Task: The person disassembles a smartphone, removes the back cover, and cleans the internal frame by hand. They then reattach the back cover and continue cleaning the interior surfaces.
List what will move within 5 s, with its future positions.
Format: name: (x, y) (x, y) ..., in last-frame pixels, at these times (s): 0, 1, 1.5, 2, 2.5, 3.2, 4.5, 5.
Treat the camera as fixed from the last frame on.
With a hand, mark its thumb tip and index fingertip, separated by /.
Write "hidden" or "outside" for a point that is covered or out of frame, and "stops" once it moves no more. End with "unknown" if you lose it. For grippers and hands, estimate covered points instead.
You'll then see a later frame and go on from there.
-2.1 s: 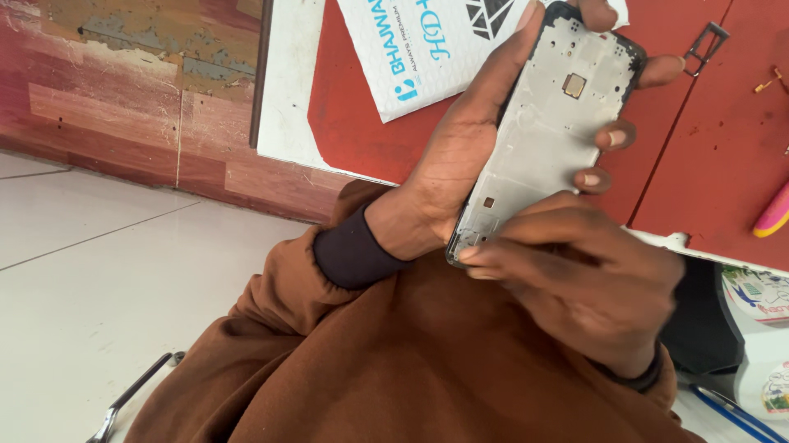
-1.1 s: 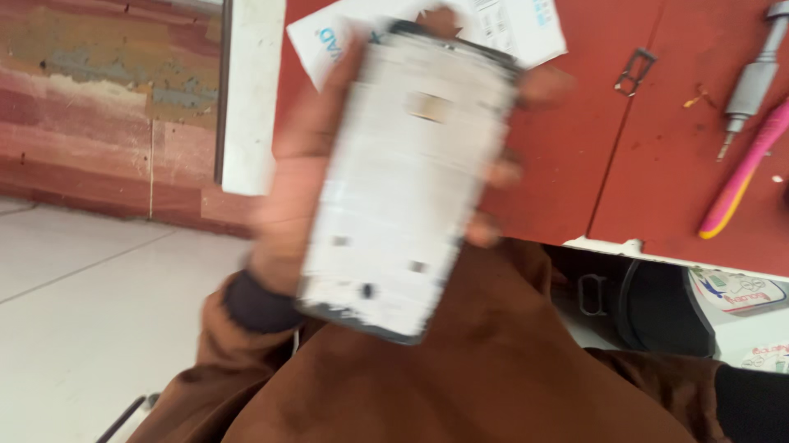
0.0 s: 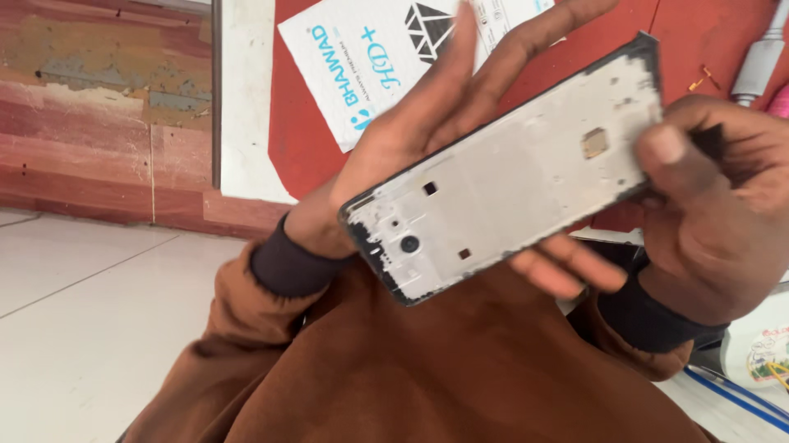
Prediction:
smartphone frame with silver plate: (508, 172) (511, 110) (522, 178) (540, 137) (532, 147) (539, 142) (537, 119) (540, 121)
small black scraper blade: (706, 141) (737, 132) (732, 133) hidden hidden (533, 107) hidden (483, 131)
right hand: (659, 134)/(641, 165) (712, 121)/(684, 174) (709, 123)/(663, 163) outside outside/(786, 110) (538, 122)/(565, 110) (486, 157)/(514, 131) (497, 146)/(526, 117)

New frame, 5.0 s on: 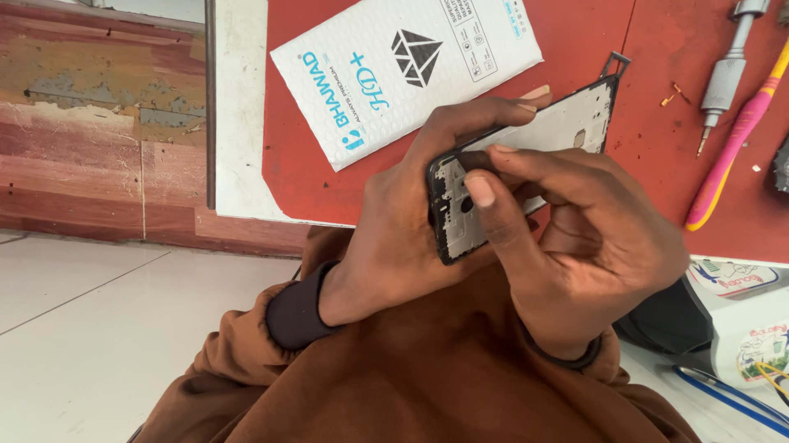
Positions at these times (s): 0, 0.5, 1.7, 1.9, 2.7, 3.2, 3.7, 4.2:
smartphone frame with silver plate: (530, 150) (524, 148) (514, 150) stops
left hand: (522, 211)/(510, 108) (508, 205)/(502, 111) (507, 204)/(480, 132) (505, 213)/(483, 129) (505, 209)/(485, 139) (504, 204)/(479, 141) (507, 207)/(482, 136) (507, 210)/(483, 140)
right hand: (488, 175)/(516, 148) (470, 174)/(503, 145) (436, 183)/(457, 154) (464, 170)/(481, 146) (433, 179)/(458, 163) (436, 190)/(456, 167) (430, 183)/(451, 157) (470, 172)/(486, 152)

